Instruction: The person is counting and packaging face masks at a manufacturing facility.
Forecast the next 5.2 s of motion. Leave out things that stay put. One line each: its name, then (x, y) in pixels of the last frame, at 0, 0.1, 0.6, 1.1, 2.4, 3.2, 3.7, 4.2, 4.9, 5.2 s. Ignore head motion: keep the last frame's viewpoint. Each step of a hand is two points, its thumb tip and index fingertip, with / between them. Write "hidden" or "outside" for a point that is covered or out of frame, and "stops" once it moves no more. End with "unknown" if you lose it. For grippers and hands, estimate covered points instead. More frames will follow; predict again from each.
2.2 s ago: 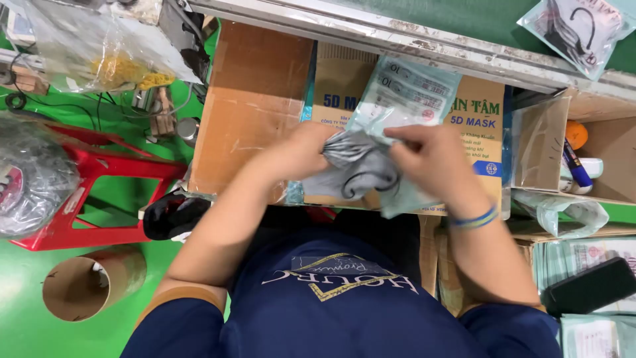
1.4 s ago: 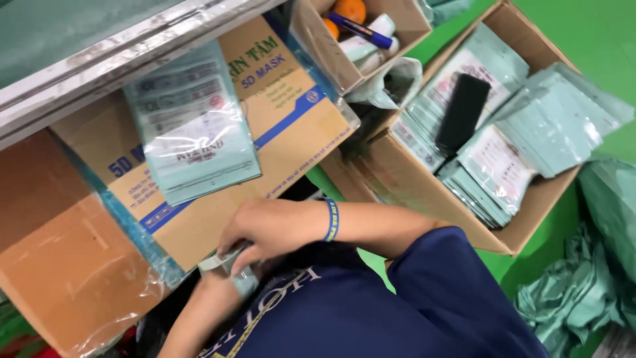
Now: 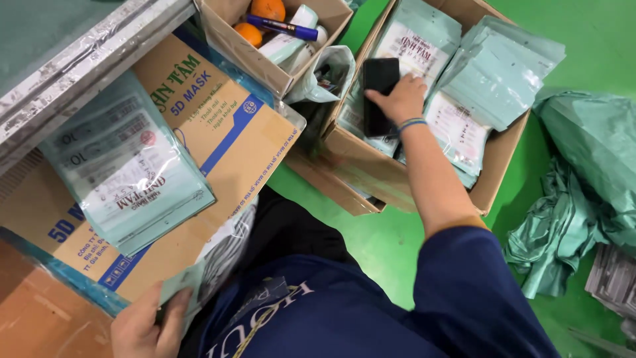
black smartphone: (381, 96) (377, 99) (449, 124) (449, 171) stops
stack of grey face masks: (225, 254) (229, 266) (218, 263) (243, 286) outside stops
teal plastic mask pouch: (211, 266) (214, 276) (203, 274) (246, 272) outside stops
stack of grey face masks: hidden hidden hidden outside outside outside outside outside (181, 321) outside
teal plastic mask pouch: (127, 164) (127, 164) (127, 164) (127, 164) (127, 164) (127, 164) (127, 164) (127, 164) (113, 196) (149, 262)
left hand: (185, 293)/(178, 277) (184, 297)/(177, 282) (173, 297)/(168, 283) (205, 317)/(193, 301) outside (59, 357)/(9, 344) (110, 339)/(45, 336) outside (183, 307)/(195, 280) (113, 323)/(112, 290)
right hand: (368, 95)/(411, 77) (361, 99)/(398, 82) (428, 133)/(460, 99) (235, 282)/(201, 282) outside (82, 354)/(4, 320) (128, 335)/(81, 325) (158, 341)/(125, 328) (139, 249)/(118, 243) (122, 259)/(97, 259)

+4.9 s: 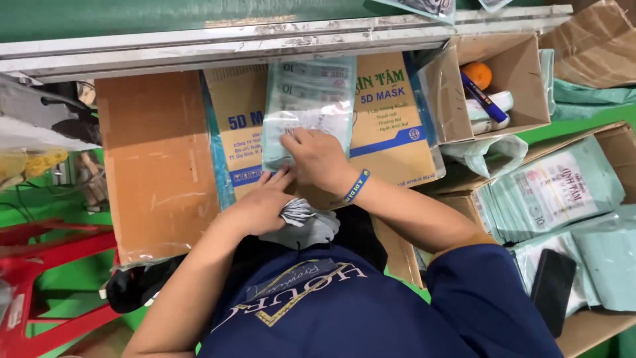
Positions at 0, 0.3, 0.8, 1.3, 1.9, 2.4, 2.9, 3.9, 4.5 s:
stack of grey face masks: (302, 223) (252, 190) (227, 172) (283, 245) (389, 222) outside hidden hidden hidden
teal plastic mask pouch: (310, 109) (312, 167) (282, 136) (291, 234) (381, 219) outside hidden hidden hidden
bundle of teal pouches: (552, 189) (552, 189) (552, 189) (552, 189) (552, 189) (563, 165) (585, 168) outside (483, 94)
left hand: (282, 221)/(300, 209) (261, 190)/(272, 169) (254, 172)/(257, 153) (295, 234)/(300, 223) (308, 203)/(318, 195) (382, 44)/(391, 14) (290, 143)/(296, 125) (551, 211)/(579, 130) (342, 140)/(346, 99)
right hand: (295, 156)/(290, 142) (304, 150)/(287, 140) (260, 181)/(245, 148) (296, 226)/(290, 209) (397, 208)/(397, 193) (545, 185)/(563, 199) (607, 171)/(600, 172) (635, 182)/(617, 143) (504, 92)/(536, 89)

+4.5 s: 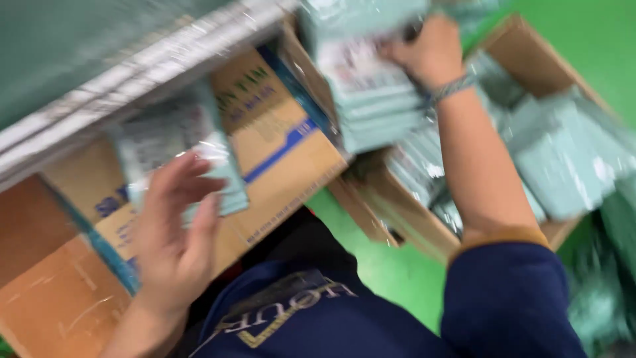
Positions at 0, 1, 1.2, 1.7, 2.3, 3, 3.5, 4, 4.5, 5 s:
bundle of teal pouches: (368, 65) (348, 64) stops
bundle of teal pouches: (492, 85) (476, 112) (530, 90) (399, 63) (419, 61) (419, 61) (419, 61) hidden hidden hidden
bundle of teal pouches: (417, 164) (417, 164) (417, 164) (417, 164) (437, 159) (523, 144) (409, 85) (405, 55) stops
bundle of teal pouches: hidden hidden hidden (503, 82) (503, 82) (503, 82) (503, 82) (503, 82) (510, 64) (496, 80)
left hand: (210, 201)/(190, 158) (219, 227)/(221, 215) (217, 239)/(220, 224) (229, 234)/(232, 219) (247, 226)/(254, 207) (216, 239)/(218, 224) (215, 248)/(216, 229) (220, 238)/(224, 220) (180, 254)/(179, 243) (221, 230)/(223, 216)
right hand: (394, 47)/(424, 33) (504, 99)/(499, 105) (548, 90)/(556, 106) (336, 76)/(340, 70) (448, 159)/(457, 176) (534, 126)/(539, 133) (386, 78)/(394, 60) (467, 117)/(478, 123) (473, 113)/(478, 117) (503, 90)/(509, 96)

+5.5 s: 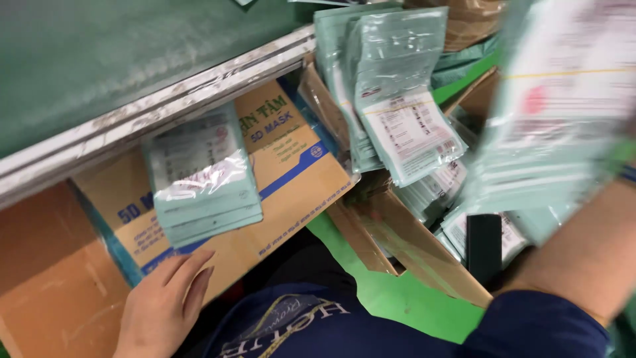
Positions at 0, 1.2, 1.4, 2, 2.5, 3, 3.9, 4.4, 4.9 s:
bundle of teal pouches: (552, 99) (360, 122) (359, 122) (32, 317) (95, 302) (173, 256) (184, 183) (197, 169) (197, 169)
yellow rubber band: (566, 73) (393, 95) (390, 101) hidden hidden hidden hidden hidden hidden
stack of grey face masks: hidden hidden hidden hidden outside outside outside outside (86, 120)
left hand: (206, 272)/(207, 251) (359, 94)/(334, 79) (355, 95)/(343, 93) (211, 166)/(220, 141) (164, 231)/(162, 225) outside (152, 202)/(112, 181) (8, 28)/outside (118, 130)/(72, 91)
right hand: (589, 89)/(598, 75) (422, 79)/(426, 79) (420, 76)/(419, 81) (271, 148)/(224, 124) (180, 235)/(170, 218) (255, 211)/(245, 191) (250, 137)/(258, 123) (275, 154)/(270, 151) (112, 218)/(98, 146)

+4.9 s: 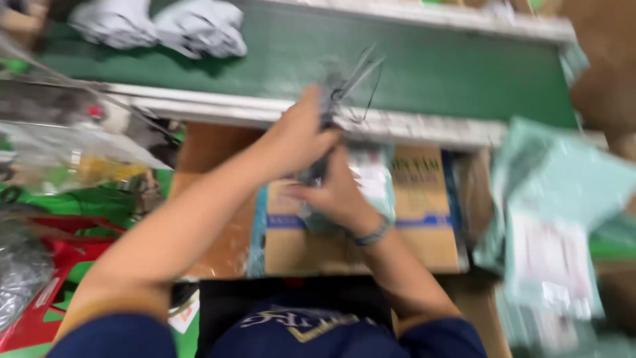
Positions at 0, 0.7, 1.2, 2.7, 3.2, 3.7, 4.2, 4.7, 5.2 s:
bundle of teal pouches: (552, 224) (552, 224) (557, 216) (543, 207) (533, 222) stops
stack of grey face masks: (333, 114) (271, 223) (260, 235) (239, 218) (191, 211) (211, 233) (232, 235) (199, 304) (332, 282)
teal plastic mask pouch: hidden hidden hidden hidden hidden (318, 182) (318, 182) (318, 182) (325, 195)
left hand: (326, 127)/(314, 90) (259, 236)/(269, 212) (248, 247)/(255, 227) (232, 236)/(234, 199) (208, 238)/(195, 201) (221, 249)/(204, 201) (232, 230)/(225, 202) (209, 258)/(210, 233) (310, 277)/(317, 265)
right hand: (293, 183)/(316, 132) (271, 231)/(270, 201) (503, 199)/(509, 197) (552, 207)/(577, 207) (242, 250)/(234, 195) (237, 258)/(229, 196) (257, 237)/(250, 218) (302, 247)/(295, 227) (346, 235)/(343, 223)

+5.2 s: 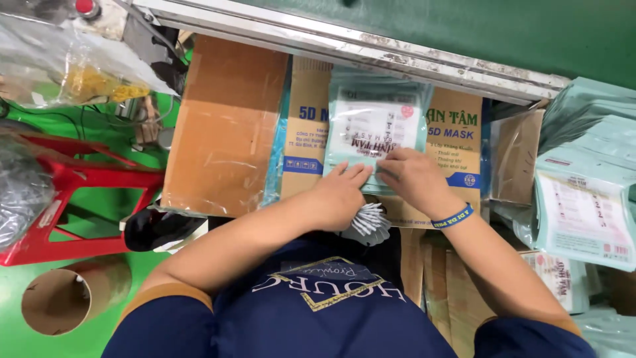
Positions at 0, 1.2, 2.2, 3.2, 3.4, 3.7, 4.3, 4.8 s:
stack of grey face masks: (368, 223) (355, 130) (354, 130) (376, 218) (406, 215) (414, 203) outside outside
teal plastic mask pouch: (374, 134) (432, 132) (381, 133) (379, 208) (409, 206) (417, 195) outside outside
stack of grey face masks: outside outside outside hidden hidden hidden outside (383, 57)
left hand: (342, 218)/(349, 209) (336, 144)/(340, 125) (360, 137)/(360, 126) (372, 196)/(367, 174) (382, 200)/(380, 182) (394, 182)/(382, 174) outside (370, 90)/(367, 57)
right hand: (382, 181)/(381, 169) (358, 152)/(367, 121) (364, 144)/(370, 117) (402, 189)/(401, 180) (438, 189)/(433, 174) (444, 186)/(439, 172) outside (355, 118)/(372, 92)

